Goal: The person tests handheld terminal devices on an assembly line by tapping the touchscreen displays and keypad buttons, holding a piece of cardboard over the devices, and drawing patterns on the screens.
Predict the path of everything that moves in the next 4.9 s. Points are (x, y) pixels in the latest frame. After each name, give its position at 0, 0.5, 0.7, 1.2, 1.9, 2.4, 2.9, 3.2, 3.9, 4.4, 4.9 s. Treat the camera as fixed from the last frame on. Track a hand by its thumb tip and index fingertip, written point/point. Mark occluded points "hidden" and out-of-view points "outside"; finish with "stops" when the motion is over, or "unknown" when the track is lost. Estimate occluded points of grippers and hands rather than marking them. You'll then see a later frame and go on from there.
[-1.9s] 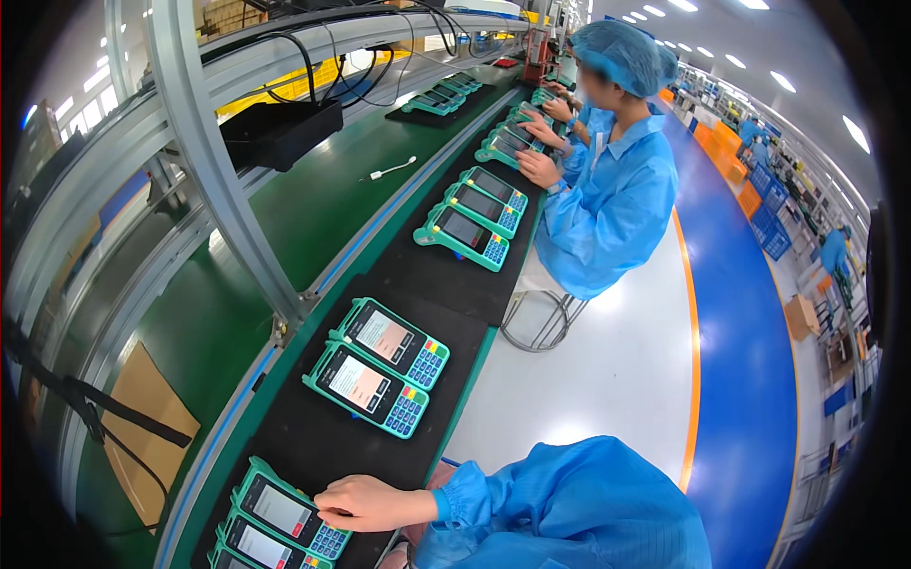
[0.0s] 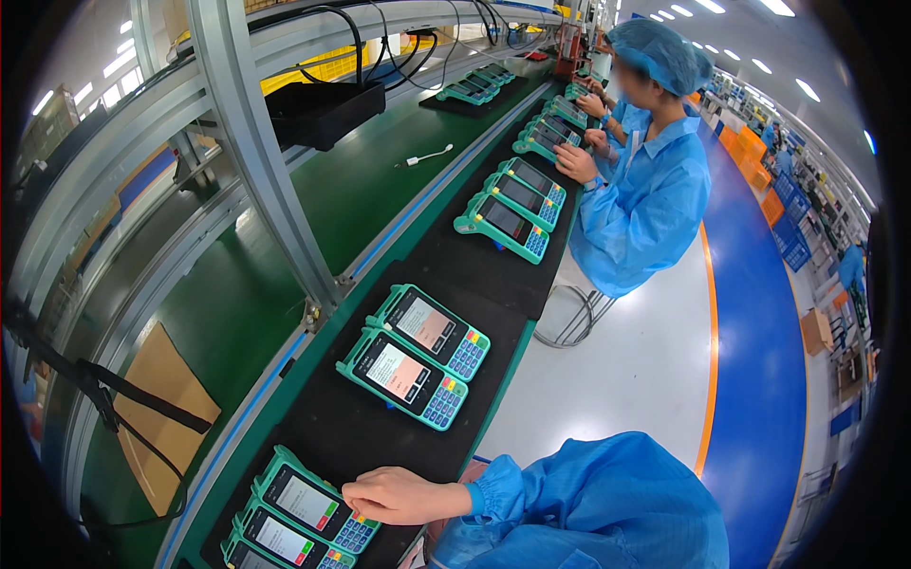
left hand: (372, 567)/outside (372, 565)/outside (394, 568)/outside (416, 542)/(413, 556) outside outside unknown
right hand: (352, 504)/(362, 505) (355, 502)/(364, 503) (369, 501)/(370, 499) (401, 450)/(410, 458) (399, 440)/(413, 448) (397, 434)/(409, 443) (395, 437)/(409, 448) (388, 450)/(396, 460) (394, 451)/(401, 461) stops

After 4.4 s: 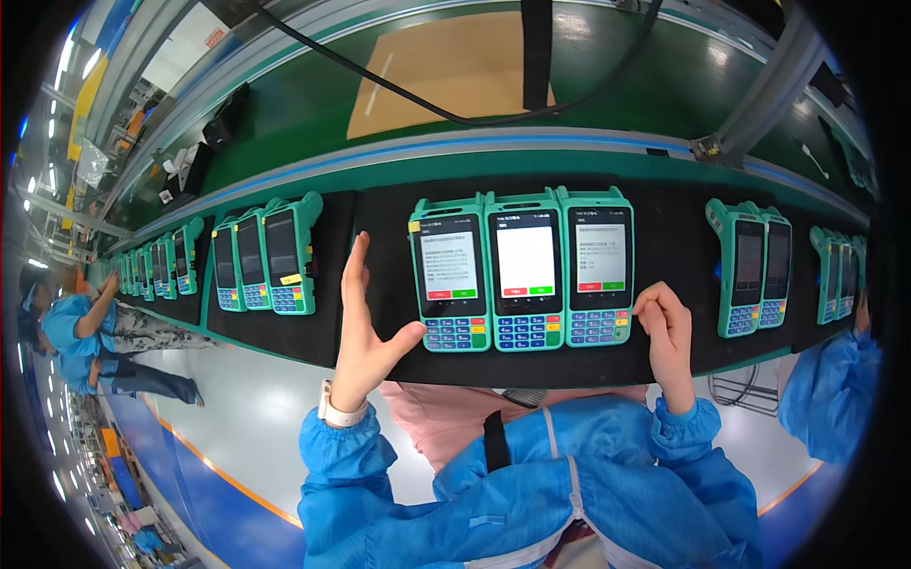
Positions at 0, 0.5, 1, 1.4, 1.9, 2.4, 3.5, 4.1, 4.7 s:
left hand: (426, 325)/(361, 240) (396, 289)/(385, 242) (410, 304)/(391, 254) (459, 341)/(455, 301) (541, 351)/(533, 303) (535, 388)/(537, 373) (520, 382)/(497, 340) (474, 367)/(451, 347) (477, 365)/(453, 346)
right hand: (646, 303)/(639, 314) (642, 304)/(634, 315) (643, 304)/(636, 314) (644, 325)/(634, 298) (627, 325)/(620, 291) (651, 300)/(642, 292) (610, 340)/(621, 278) stops

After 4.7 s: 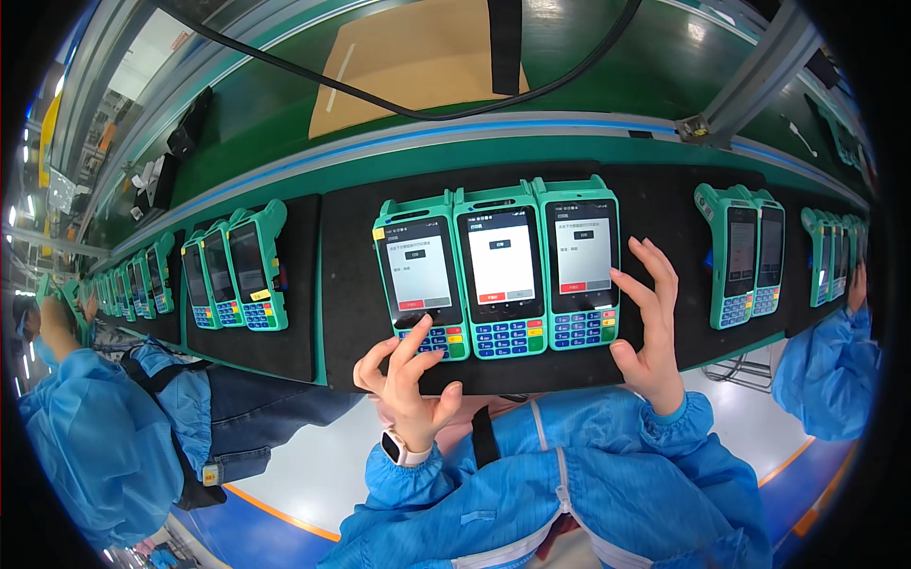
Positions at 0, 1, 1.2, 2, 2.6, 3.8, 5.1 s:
left hand: (461, 373)/(434, 354) (513, 397)/(483, 360) (504, 395)/(472, 369) (503, 396)/(477, 380) (506, 395)/(477, 378) (487, 382)/(451, 346) (525, 367)/(508, 311)
right hand: (606, 338)/(611, 276) (585, 350)/(599, 277) (586, 348)/(601, 276) (592, 326)/(608, 257) (599, 340)/(598, 288) (613, 336)/(606, 286) (617, 335)/(614, 287)

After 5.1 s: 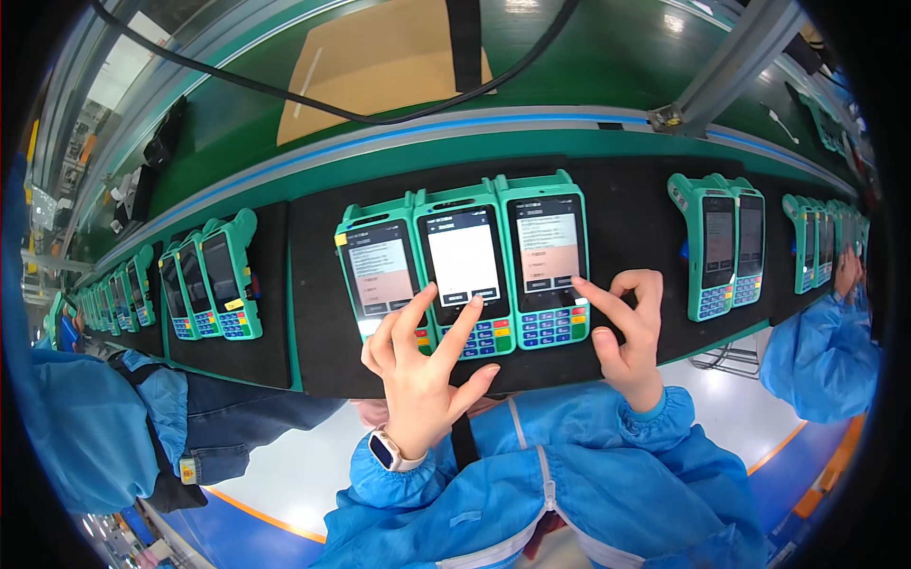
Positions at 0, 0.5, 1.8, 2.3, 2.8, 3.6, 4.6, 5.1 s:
left hand: (495, 367)/(474, 311) (466, 374)/(444, 330) (469, 370)/(445, 331) (468, 370)/(445, 331) (467, 372)/(447, 331) (474, 370)/(441, 330) (473, 370)/(449, 330) (474, 366)/(448, 325)
right hand: (587, 332)/(583, 283) (589, 335)/(584, 290) (590, 333)/(582, 290) (591, 331)/(583, 292) (591, 331)/(583, 292) (587, 337)/(578, 293) (562, 344)/(558, 293) (575, 335)/(591, 263)

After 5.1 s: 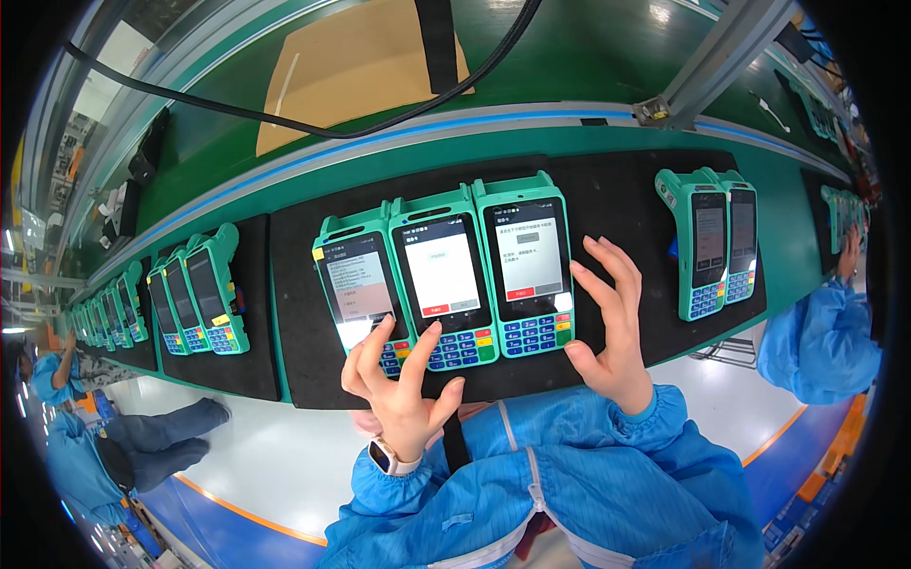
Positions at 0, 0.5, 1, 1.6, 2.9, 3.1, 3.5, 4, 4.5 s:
black foam mat: (437, 286) (437, 286) (425, 288) (506, 267) (629, 240) stops
black foam mat: (212, 312) (212, 312) (212, 312) (212, 312) (212, 312) (208, 304) (213, 300) (352, 287) (347, 292)
left hand: (457, 375)/(429, 334) (327, 367)/(305, 337) (287, 326)/(275, 296) (343, 312)/(351, 279) (228, 311)/(233, 277) (228, 310)/(228, 285) (225, 294)/(229, 274) (397, 283)/(387, 285) (234, 277)/(236, 268)
right hand: (558, 342)/(571, 268) (573, 332)/(583, 260) (557, 340)/(584, 263) (623, 300)/(663, 251) (686, 282)/(699, 247) (697, 283)/(717, 247) (715, 297)/(732, 261) (716, 298)/(734, 264) (687, 281)/(701, 247)

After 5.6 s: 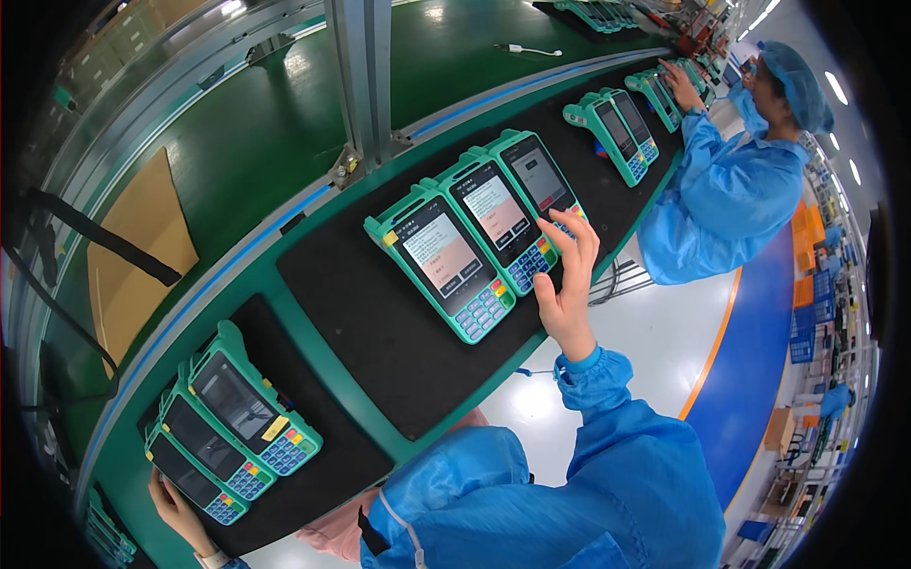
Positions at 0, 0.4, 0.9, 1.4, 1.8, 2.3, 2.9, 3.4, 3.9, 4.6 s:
green payment terminal with small yellow corner sticker: (443, 262) (442, 262) (404, 287) stops
green payment terminal with bright screen: (500, 220) (500, 220) (500, 220) (500, 220) (483, 222) (541, 204) (545, 246) (539, 260) (536, 236) (508, 227)
black foam mat: (256, 434) (274, 422) (274, 414) stops
right hand: (531, 272)/(544, 227) (501, 332)/(525, 282) (486, 387)/(519, 310) (511, 314)/(575, 248) (480, 281)/(537, 205) (571, 227)/(534, 189) (636, 266)/(523, 213) (638, 283)/(515, 229) (611, 242)/(519, 207) (496, 264)/(551, 180)

